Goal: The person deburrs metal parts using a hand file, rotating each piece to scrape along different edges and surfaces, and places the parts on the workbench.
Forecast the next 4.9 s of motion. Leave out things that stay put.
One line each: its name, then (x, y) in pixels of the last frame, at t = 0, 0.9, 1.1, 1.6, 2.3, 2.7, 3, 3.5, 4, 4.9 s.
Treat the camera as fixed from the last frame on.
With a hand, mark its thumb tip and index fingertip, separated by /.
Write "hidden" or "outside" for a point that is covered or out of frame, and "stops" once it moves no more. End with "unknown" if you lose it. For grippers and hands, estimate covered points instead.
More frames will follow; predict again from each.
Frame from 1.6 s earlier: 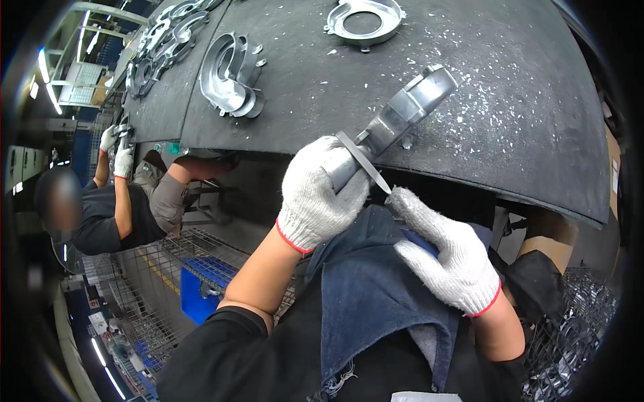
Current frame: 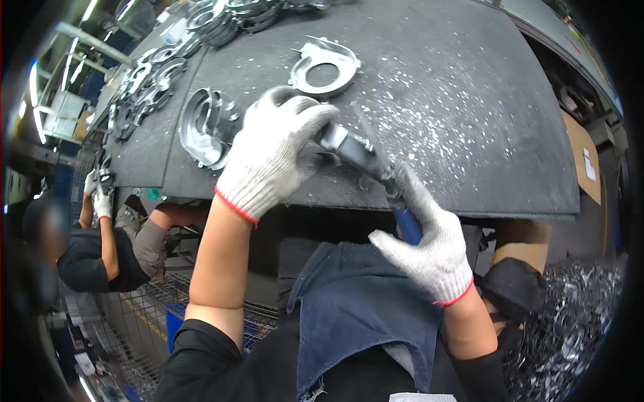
silver cast metal housing: (347, 147) (346, 175) (348, 176) (391, 152) (405, 157) (326, 158) (440, 165) (438, 148) (422, 160) (427, 153)
hand file with blue handle: (390, 185) (355, 236) (354, 239) (397, 231) (425, 225) (460, 211) (460, 188) (477, 161) (488, 216) (451, 187)
left hand: (312, 154)/(333, 110) (294, 190)/(313, 161) (297, 191)/(309, 167) (369, 188)/(355, 149) (393, 164)/(365, 160) (419, 147)/(408, 141) (430, 128)/(416, 122) (452, 148)/(444, 118) (407, 168)/(392, 152) (415, 166)/(393, 149)
right hand: (377, 241)/(399, 166) (385, 292)/(362, 226) (375, 286)/(361, 235) (403, 315)/(404, 218) (421, 280)/(427, 219) (448, 258)/(467, 212) (454, 244)/(461, 203) (467, 220)/(478, 178) (470, 254)/(495, 203) (441, 232)/(457, 186)

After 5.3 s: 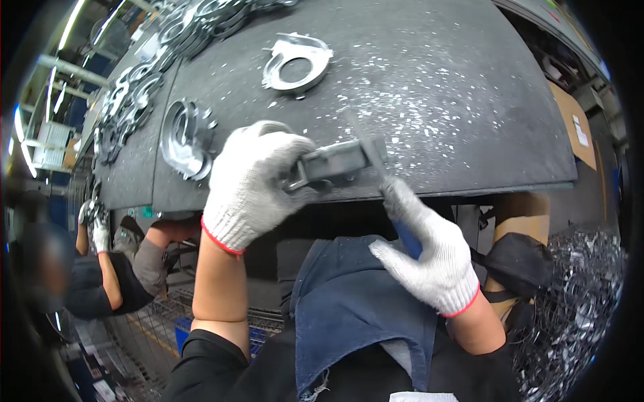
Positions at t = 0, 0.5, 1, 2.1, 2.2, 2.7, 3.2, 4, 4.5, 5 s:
silver cast metal housing: (332, 163) (324, 155) (370, 155) (366, 130) (362, 122) (315, 132) (337, 193) (343, 125) (374, 112) (373, 107)
hand file with blue handle: (384, 179) (354, 224) (407, 197) (419, 179) (419, 186) (363, 189) (365, 247) (388, 208) (418, 186) (399, 179)
left hand: (320, 179)/(312, 147) (333, 180)/(305, 153) (393, 171)/(354, 159) (390, 161)/(363, 146) (378, 153)/(354, 139) (309, 175)/(285, 144) (305, 207)/(306, 187) (369, 146)/(306, 148) (396, 129)/(349, 122) (369, 118)/(351, 116)
right hand: (378, 247)/(386, 183) (372, 289)/(360, 216) (410, 252)/(408, 191) (410, 238)/(422, 172) (411, 244)/(431, 168) (372, 254)/(360, 197) (395, 308)/(374, 232) (401, 293)/(391, 197) (416, 239)/(423, 185) (414, 245)/(410, 168)

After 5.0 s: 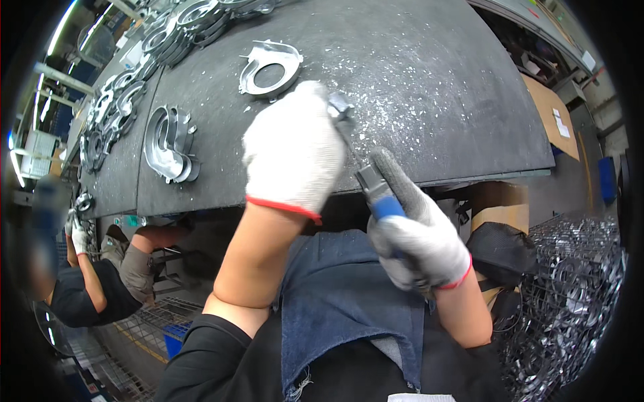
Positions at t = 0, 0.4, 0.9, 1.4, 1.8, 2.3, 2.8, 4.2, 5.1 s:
silver cast metal housing: (338, 107) (306, 159) (247, 161) (250, 168) (254, 164) (279, 141) (296, 142) (287, 181) (308, 162)
hand file with blue handle: (365, 173) (376, 176) (309, 192) (299, 181) (292, 201) (333, 182) (336, 179) (315, 214) (343, 225)
left hand: (335, 117)/(318, 116) (324, 181)/(265, 183) (236, 195)/(217, 165) (259, 188)/(220, 179) (268, 179)/(224, 181) (297, 156)/(249, 160) (294, 157)/(270, 146) (266, 200)/(232, 176) (274, 172)/(250, 181)
right hand: (380, 234)/(377, 164) (380, 233)/(380, 173) (315, 256)/(315, 180) (307, 242)/(300, 189) (304, 254)/(297, 184) (345, 240)/(339, 176) (362, 238)/(353, 185) (343, 249)/(315, 217) (362, 287)/(349, 209)

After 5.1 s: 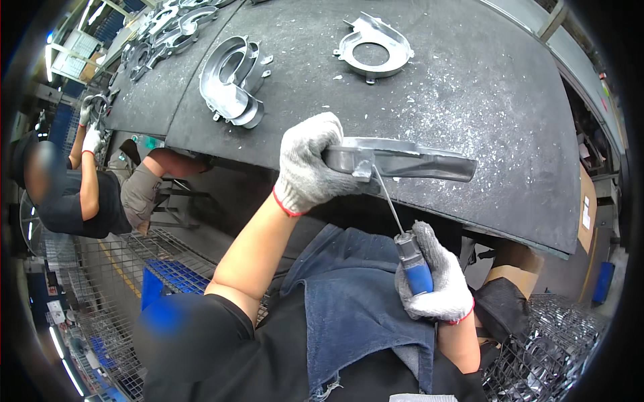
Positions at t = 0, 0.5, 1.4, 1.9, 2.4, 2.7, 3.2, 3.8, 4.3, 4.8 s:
silver cast metal housing: (397, 161) (410, 164) (415, 159) (424, 152) (424, 154) (420, 145) (412, 128) (370, 135) (388, 143) (384, 134)
hand file with blue handle: (402, 235) (415, 233) (439, 228) (450, 215) (465, 217) (447, 204) (469, 230) (334, 228) (406, 183) (408, 186)
left hand: (355, 155)/(329, 155) (389, 185)/(344, 166) (403, 180)/(364, 161) (424, 173)/(400, 144) (417, 170)/(390, 146) (435, 179)/(424, 154) (382, 159)/(368, 124) (348, 165)/(317, 145) (367, 162)/(339, 140) (365, 156)/(334, 132)
right hand: (401, 302)/(410, 220) (411, 295)/(420, 219) (421, 282)/(442, 227) (433, 263)/(449, 222) (442, 258)/(466, 218) (438, 262)/(449, 219) (430, 276)/(474, 221) (349, 284)/(346, 212) (404, 234)/(409, 186) (399, 235)/(412, 183)

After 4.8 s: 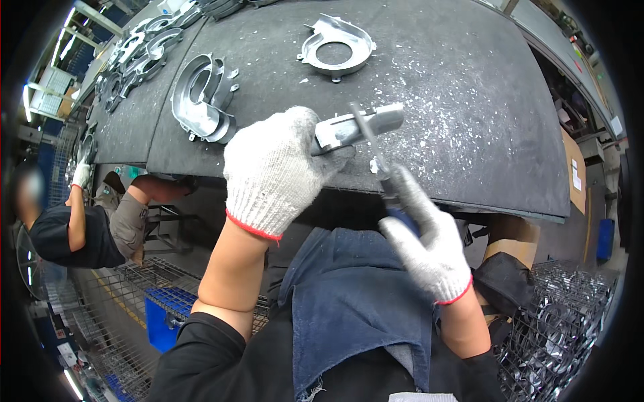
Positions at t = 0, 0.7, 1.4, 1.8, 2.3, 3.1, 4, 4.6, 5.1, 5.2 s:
silver cast metal housing: (352, 129) (330, 142) (328, 142) (324, 145) (323, 145) (369, 138) (388, 139) (372, 129) (348, 127) (353, 128)
hand file with blue handle: (384, 176) (384, 175) (402, 177) (382, 181) (332, 247) (410, 186) (405, 165) (405, 174) (445, 215) (438, 223)
left hand: (337, 154)/(303, 135) (328, 165)/(275, 166) (323, 165)/(272, 168) (323, 171)/(270, 171) (313, 174)/(262, 170) (356, 156)/(327, 139) (370, 147)/(354, 135) (362, 141)/(329, 128) (292, 124)/(306, 113) (306, 100)/(303, 93)
right hand: (383, 226)/(388, 171) (384, 230)/(390, 180) (394, 219)/(404, 171) (386, 237)/(394, 188) (371, 319)/(348, 209) (411, 232)/(418, 180) (401, 213)/(408, 168) (402, 211)/(418, 165) (442, 263)/(459, 217) (444, 265)/(449, 218)

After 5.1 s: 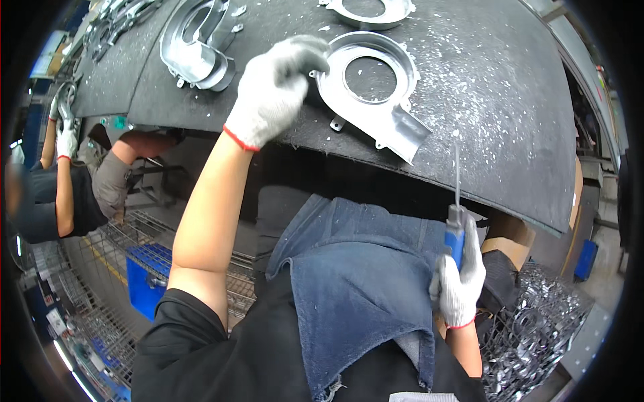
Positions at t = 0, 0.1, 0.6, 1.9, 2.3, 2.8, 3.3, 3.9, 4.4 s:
silver cast metal housing: (372, 92) (376, 94) (378, 97) (383, 128) (385, 134) (385, 130) (384, 136) (372, 119) (373, 121)
hand file with blue handle: (457, 209) (451, 217) (428, 184) (395, 179) (387, 176) (394, 183) (392, 188) (391, 183) (389, 184)
left hand: (306, 78)/(325, 67) (326, 53)/(324, 45) (360, 44)/(346, 41) (369, 80)/(339, 83) (347, 104)/(315, 110) (350, 94)/(323, 93) (349, 93)/(320, 94) (341, 72)/(334, 58) (334, 97)/(317, 90)
right hand: (445, 258)/(470, 214) (449, 262)/(463, 215) (450, 236)/(448, 190) (422, 226)/(410, 179) (422, 224)/(407, 176) (431, 229)/(412, 181) (427, 235)/(412, 185) (428, 230)/(412, 182) (417, 231)/(406, 179)

